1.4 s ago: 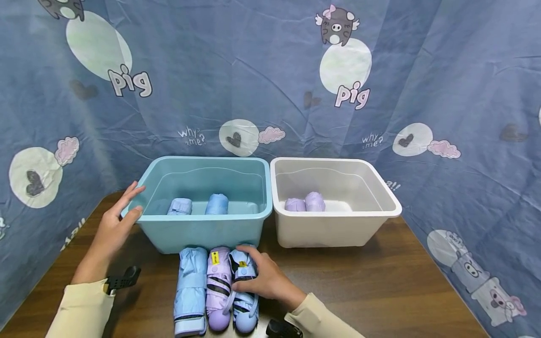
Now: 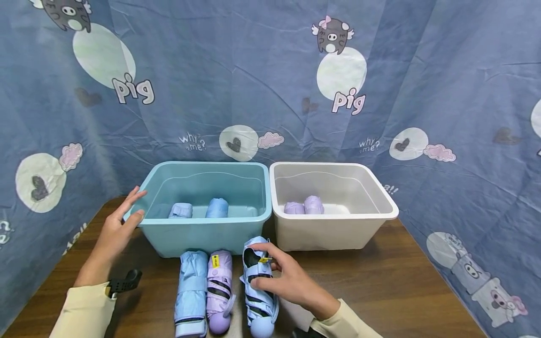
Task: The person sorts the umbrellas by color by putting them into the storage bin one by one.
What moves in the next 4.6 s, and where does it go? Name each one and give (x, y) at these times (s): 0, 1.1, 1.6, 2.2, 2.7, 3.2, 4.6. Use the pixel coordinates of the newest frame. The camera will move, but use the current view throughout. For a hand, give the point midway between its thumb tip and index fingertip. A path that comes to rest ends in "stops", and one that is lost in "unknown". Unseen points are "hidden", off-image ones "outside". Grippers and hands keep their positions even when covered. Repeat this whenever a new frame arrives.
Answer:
blue umbrella with black stripes: (259, 286) (260, 258) (257, 228) (243, 192) (231, 188) (232, 191) (242, 197)
right hand: (243, 263) (242, 229) (240, 204) (230, 171) (224, 165) (227, 171) (227, 188)

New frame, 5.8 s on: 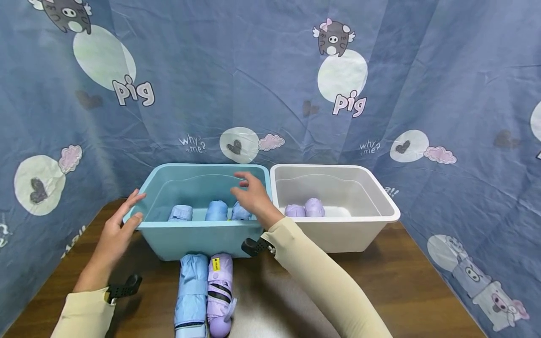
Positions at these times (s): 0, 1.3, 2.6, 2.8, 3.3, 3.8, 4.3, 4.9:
purple folded umbrella: (220, 295) (220, 295) (220, 294) (220, 295) (220, 295) (220, 295) (223, 295) (237, 294)
right hand: (225, 181) (235, 233) (209, 269) (204, 271) (202, 274) (203, 275) (206, 275) (221, 271)

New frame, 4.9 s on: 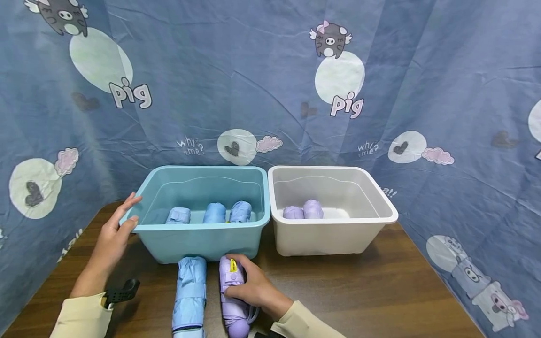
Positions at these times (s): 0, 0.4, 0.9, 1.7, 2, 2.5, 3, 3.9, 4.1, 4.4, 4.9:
purple folded umbrella: (235, 297) (245, 298) (259, 298) (289, 291) (301, 285) (315, 260) (324, 235) (337, 195) (337, 190) (339, 187) (342, 185)
right hand: (219, 274) (228, 277) (244, 276) (272, 263) (284, 257) (300, 232) (312, 210) (327, 173) (329, 170) (333, 168) (338, 168)

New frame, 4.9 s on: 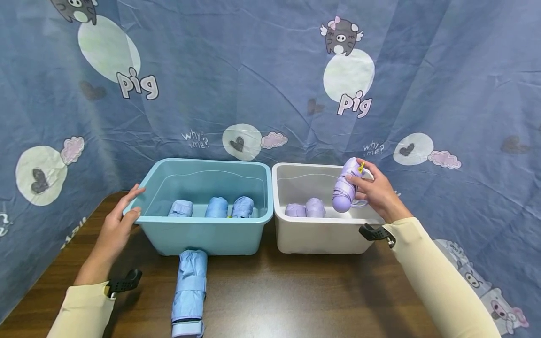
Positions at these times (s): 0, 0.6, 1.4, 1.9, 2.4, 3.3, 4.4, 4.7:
purple folded umbrella: (347, 185) (346, 191) (346, 199) (349, 201) (352, 202) (344, 213) stops
right hand: (344, 168) (343, 175) (335, 186) (336, 191) (337, 193) (339, 190) (332, 190) (322, 193)

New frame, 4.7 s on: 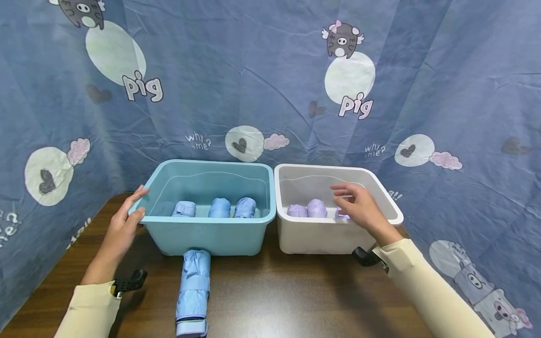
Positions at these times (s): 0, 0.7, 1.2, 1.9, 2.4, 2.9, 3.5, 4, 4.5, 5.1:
right hand: (324, 193) (296, 205) (275, 219) (240, 248) (220, 260) (206, 264) (193, 268) (187, 271) (179, 275) (173, 279)

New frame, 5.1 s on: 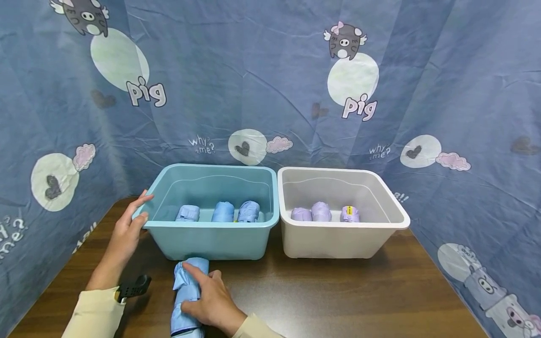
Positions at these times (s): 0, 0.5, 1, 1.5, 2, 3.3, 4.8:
light blue flat folded umbrella: (188, 300) (192, 300) (196, 303) (205, 301) (207, 298) (208, 235) (211, 194)
right hand: (176, 283) (178, 286) (186, 289) (194, 289) (196, 281) (205, 212) (210, 178)

